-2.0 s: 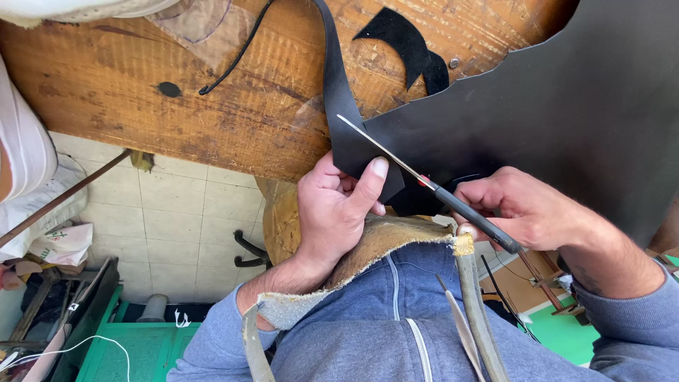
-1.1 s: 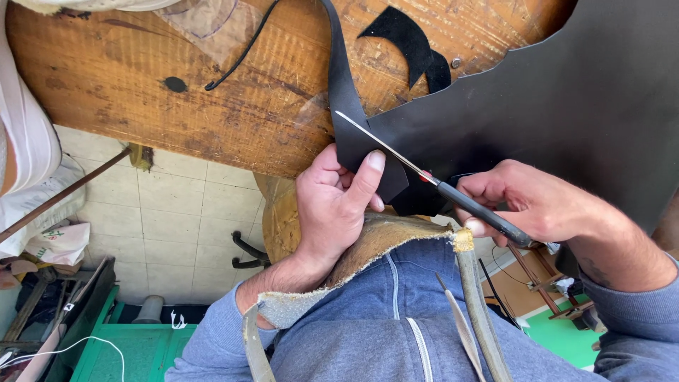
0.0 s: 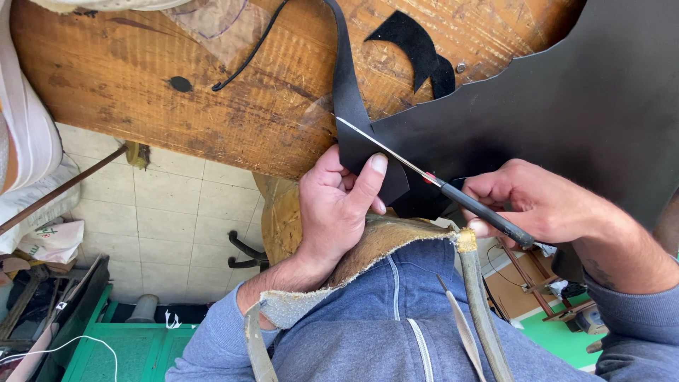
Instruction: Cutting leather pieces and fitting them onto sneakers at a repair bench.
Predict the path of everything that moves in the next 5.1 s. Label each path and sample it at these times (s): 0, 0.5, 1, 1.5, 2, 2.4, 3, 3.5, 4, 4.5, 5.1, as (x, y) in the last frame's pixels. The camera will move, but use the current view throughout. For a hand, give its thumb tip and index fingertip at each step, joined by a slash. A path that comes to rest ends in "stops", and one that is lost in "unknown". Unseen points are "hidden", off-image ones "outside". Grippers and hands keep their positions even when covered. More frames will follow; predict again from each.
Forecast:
left hand: (381, 162)/(377, 164) (380, 161)/(376, 164) (379, 162)/(375, 164) (378, 158)/(374, 166) (377, 160)/(374, 166) (377, 159)/(373, 165) (373, 158)/(365, 173) stops
right hand: (465, 232)/(488, 229) (463, 230)/(485, 227) (463, 228)/(485, 227) (464, 230)/(488, 224) (462, 227)/(486, 224) (464, 225)/(490, 223) (465, 226)/(491, 223) (461, 225)/(489, 221) stops

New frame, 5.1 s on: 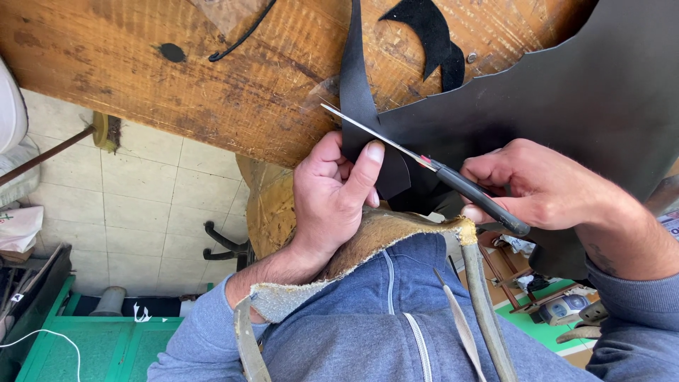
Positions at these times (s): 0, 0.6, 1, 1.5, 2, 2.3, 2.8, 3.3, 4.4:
black-handled scissors: (429, 163) (427, 163) (426, 157) (484, 216) (522, 290) (542, 282) (565, 89) (568, 75) (474, 112)
long tapering black leather strip: (354, 72) (351, 69) (353, 62) (364, 83) (356, 65) (354, 77) (361, 79) (373, 65) (401, 71)
left hand: (377, 149)/(371, 160) (376, 148)/(371, 156) (375, 144)/(370, 151) (371, 159)/(361, 137) (362, 146)/(362, 118) (375, 154)/(366, 121) (388, 148)/(380, 134) (377, 146)/(387, 148) (388, 151)/(392, 166)
right hand: (461, 216)/(489, 212) (460, 212)/(487, 210) (457, 212)/(481, 211) (504, 268)/(520, 266) (506, 344)/(497, 323) (539, 349)/(553, 329) (649, 153)/outside (663, 101)/outside (547, 155)/(566, 136)

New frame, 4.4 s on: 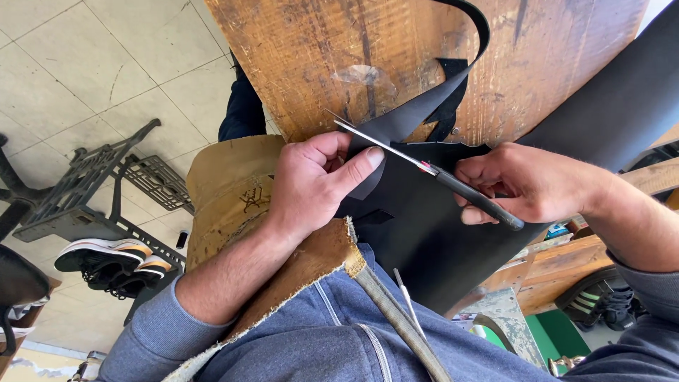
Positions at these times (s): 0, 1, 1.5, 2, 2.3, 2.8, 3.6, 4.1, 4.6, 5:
left hand: (378, 154)/(368, 169) (380, 156)/(362, 176) (378, 156)/(364, 174) (378, 156)/(359, 176) (377, 156)/(360, 175) (376, 156)/(361, 175) (373, 152)/(356, 178) (372, 154)/(358, 174) (371, 154)/(348, 180) (371, 152)/(346, 179)

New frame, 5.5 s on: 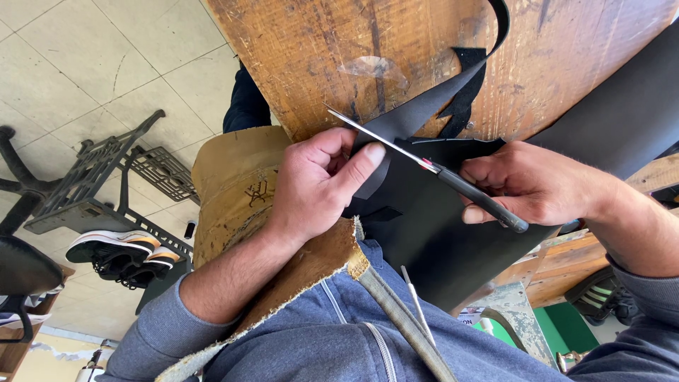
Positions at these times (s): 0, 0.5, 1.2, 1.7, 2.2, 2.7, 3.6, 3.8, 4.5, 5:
black-handled scissors: (431, 166) (430, 164) (427, 164) (426, 163) (423, 160) (422, 160) (419, 156) (419, 154) stops
long tapering black leather strip: (435, 97) (432, 94) (431, 93) (430, 92) (428, 90) (427, 89) (421, 86) (419, 85) (417, 84) (414, 74)
left hand: (377, 150)/(366, 172) (371, 145)/(361, 160) (370, 145)/(360, 161) (369, 145)/(359, 161) (369, 143)/(360, 162) (369, 144)/(356, 165) (368, 143)/(362, 159) (363, 140)/(361, 163) (360, 137)/(359, 162) (360, 135)/(362, 158)
right hand: (465, 219)/(486, 211) (463, 218)/(481, 214) (462, 216)/(481, 210) (461, 215)/(483, 208) (458, 215)/(480, 209) (459, 214)/(483, 205) (456, 212)/(486, 203) (456, 210)/(480, 203) (456, 209)/(485, 199) (452, 206)/(481, 197)

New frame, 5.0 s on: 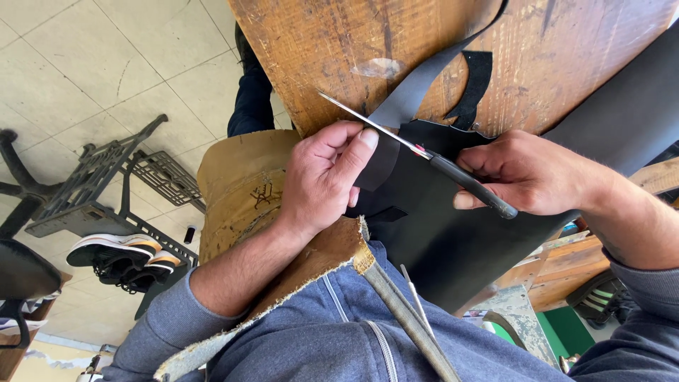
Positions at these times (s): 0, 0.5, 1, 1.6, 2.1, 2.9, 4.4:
black-handled scissors: (422, 152) (452, 116) (415, 182) (233, 296) (417, 323) (567, 259) (392, 263)
small black leather patch: hidden (354, 162) (271, 209) (84, 338) (220, 313) (455, 277) (576, 157)
left hand: (370, 135)/(371, 157) (344, 158)/(348, 146) (247, 244)/(257, 183) (27, 340)/(49, 310) (166, 320)/(190, 281) (445, 277)/(440, 254) (547, 178)/(544, 151)
right hand: (458, 205)/(485, 197) (451, 199)/(464, 193) (279, 240)/(306, 214) (131, 338)/(163, 317) (269, 323)/(295, 300) (484, 285)/(489, 264) (358, 316)/(347, 295)

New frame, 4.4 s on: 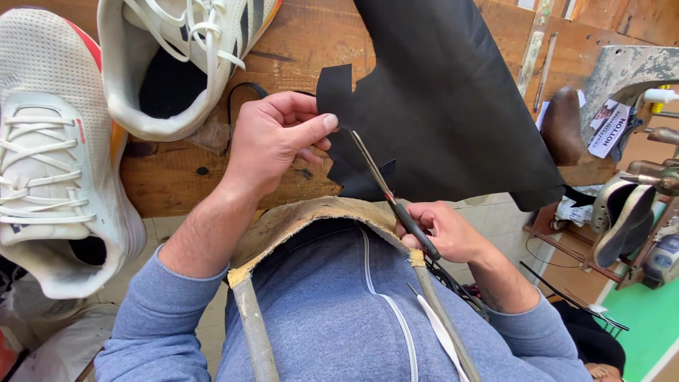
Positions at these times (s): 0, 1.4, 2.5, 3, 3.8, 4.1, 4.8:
black-handled scissors: (392, 198) (370, 178) (367, 179) (368, 181) stops
small black leather patch: (335, 95) (338, 112) (337, 116) stops
left hand: (334, 121)/(329, 108) (337, 136)/(329, 122) (337, 147)/(331, 149) (336, 149)/(329, 152) stops
right hand: (397, 242)/(397, 236) (377, 222)/(382, 221) (374, 223)/(377, 218) (375, 224)/(377, 219) (377, 226)/(383, 223) stops

